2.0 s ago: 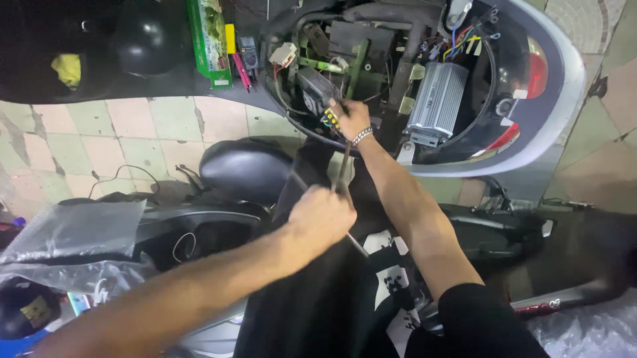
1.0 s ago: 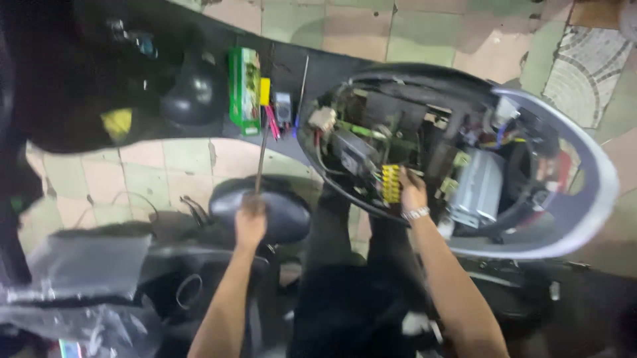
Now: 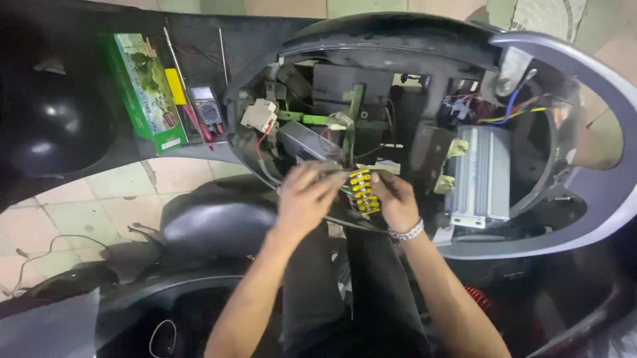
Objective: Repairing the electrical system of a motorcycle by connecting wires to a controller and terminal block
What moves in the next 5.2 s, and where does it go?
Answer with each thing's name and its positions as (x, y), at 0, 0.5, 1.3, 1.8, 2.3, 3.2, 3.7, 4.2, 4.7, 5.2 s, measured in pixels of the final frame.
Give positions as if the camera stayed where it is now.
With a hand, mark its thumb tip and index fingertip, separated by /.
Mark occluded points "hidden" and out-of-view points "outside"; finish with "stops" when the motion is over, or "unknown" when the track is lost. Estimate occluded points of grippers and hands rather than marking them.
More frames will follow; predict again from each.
yellow terminal block: (364, 191) (371, 189) (377, 187) (375, 186) (376, 187) (370, 186) (373, 183) stops
wire bundle with ring terminals: (345, 189) hidden hidden hidden hidden (357, 182) (357, 176) (356, 178) (384, 162) (384, 162)
left hand: (335, 174)/(338, 173) (369, 177)/(367, 173) (378, 175)/(376, 173) (379, 179)/(376, 170) (381, 177)/(376, 168) (347, 169)/(348, 164) (347, 171)/(348, 164) (356, 181)/(355, 174) (357, 169)/(355, 152) (375, 172)/(371, 173)
right hand: (370, 175)/(367, 175) (375, 173)/(369, 178) (377, 169)/(372, 176) (381, 167)/(377, 170) stops

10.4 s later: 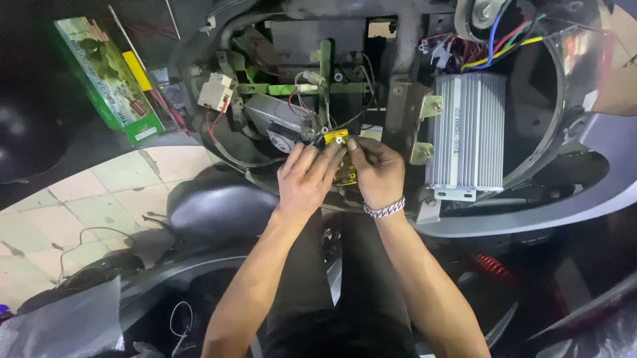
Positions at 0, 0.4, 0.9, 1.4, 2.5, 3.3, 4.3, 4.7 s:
left hand: (341, 152)/(338, 146) (342, 150)/(334, 145) (302, 137)/(302, 134) (321, 160)/(316, 150) (339, 157)/(340, 153) (347, 147)/(338, 151) (341, 149)/(335, 151) (341, 150)/(338, 152)

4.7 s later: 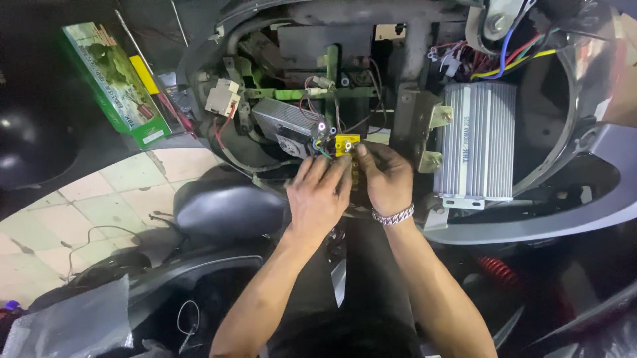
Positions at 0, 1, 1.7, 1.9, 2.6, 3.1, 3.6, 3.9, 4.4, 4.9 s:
wire bundle with ring terminals: (322, 142) (322, 142) (322, 142) (322, 142) (325, 147) (322, 143) (316, 129) (323, 140) stops
left hand: (349, 161)/(346, 162) (352, 170)/(344, 161) (349, 159)/(343, 160) (303, 155)/(303, 156) (325, 157)/(330, 158) (318, 141)/(319, 133) (310, 127)/(304, 126) (307, 153)/(303, 150) (340, 172)/(341, 167) (348, 172)/(346, 169)
right hand: (356, 147)/(356, 148) (357, 147)/(356, 146) (356, 146)/(355, 148) (358, 145)/(358, 147) (358, 145)/(357, 149) (360, 144)/(360, 146) (366, 142)/(366, 144) (366, 143)/(366, 144) (362, 164)/(362, 147) (359, 163)/(362, 145)

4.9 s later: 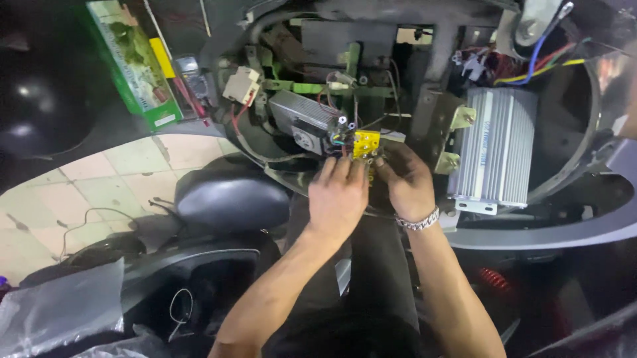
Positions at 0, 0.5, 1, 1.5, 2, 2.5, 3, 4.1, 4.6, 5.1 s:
wire bundle with ring terminals: (340, 134) (340, 134) (340, 134) (340, 134) (340, 134) (340, 134) (340, 134) (342, 139) (343, 116) (347, 129)
left hand: (362, 168)/(360, 165) (367, 172)/(365, 161) (366, 175)/(363, 164) (365, 177)/(365, 164) (365, 177)/(366, 164) (363, 175)/(365, 165) (360, 171)/(361, 164) (339, 164)/(346, 160) (335, 120)/(331, 112) (364, 175)/(359, 168)

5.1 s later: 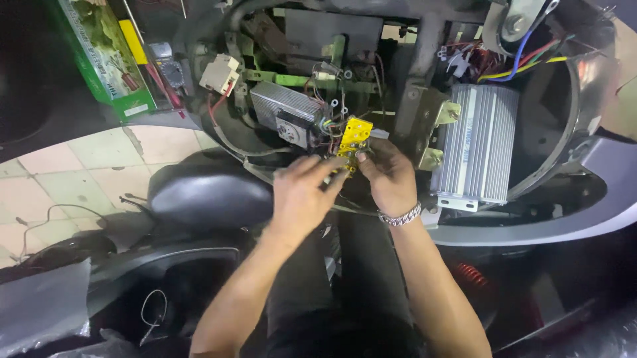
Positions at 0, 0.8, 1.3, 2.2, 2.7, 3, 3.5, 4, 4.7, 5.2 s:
wire bundle with ring terminals: (331, 121) (331, 121) (331, 121) (331, 121) (331, 121) (331, 121) (331, 121) (331, 121) (330, 124) (322, 112)
left hand: (347, 171)/(342, 163) (351, 176)/(346, 164) (345, 176)/(341, 167) (342, 175)/(344, 164) (348, 176)/(342, 163) (348, 165)/(345, 163) (342, 159)/(335, 168) (295, 136)/(302, 156) (324, 156)/(324, 156) (313, 115)/(313, 110)

